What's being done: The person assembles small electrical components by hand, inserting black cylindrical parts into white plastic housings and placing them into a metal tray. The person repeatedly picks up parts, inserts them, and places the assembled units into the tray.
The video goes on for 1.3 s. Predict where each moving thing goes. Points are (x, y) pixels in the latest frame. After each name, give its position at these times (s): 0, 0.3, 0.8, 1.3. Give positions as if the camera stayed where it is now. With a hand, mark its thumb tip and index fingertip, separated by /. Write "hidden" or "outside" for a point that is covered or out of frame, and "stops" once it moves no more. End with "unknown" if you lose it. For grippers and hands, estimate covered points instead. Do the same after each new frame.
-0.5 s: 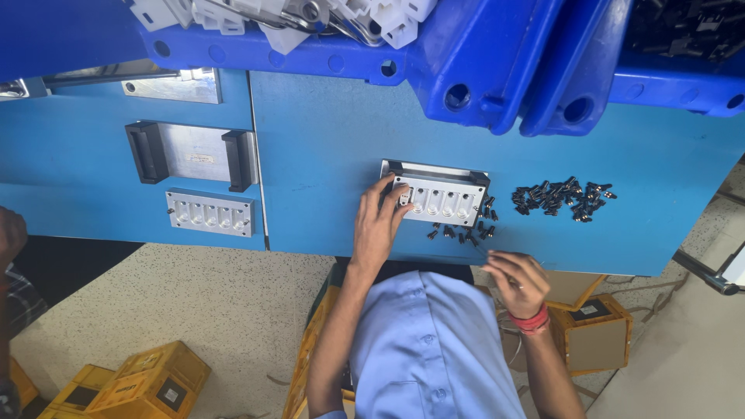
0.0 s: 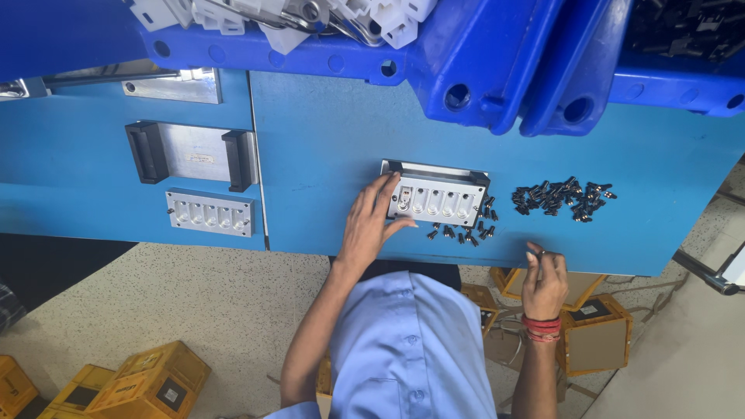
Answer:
dark tweezers: (539, 253) (528, 256) (519, 244) (515, 239)
right hand: (531, 253)/(531, 244) (524, 259)/(515, 248) (513, 246)/(509, 238) (514, 249)/(506, 239)

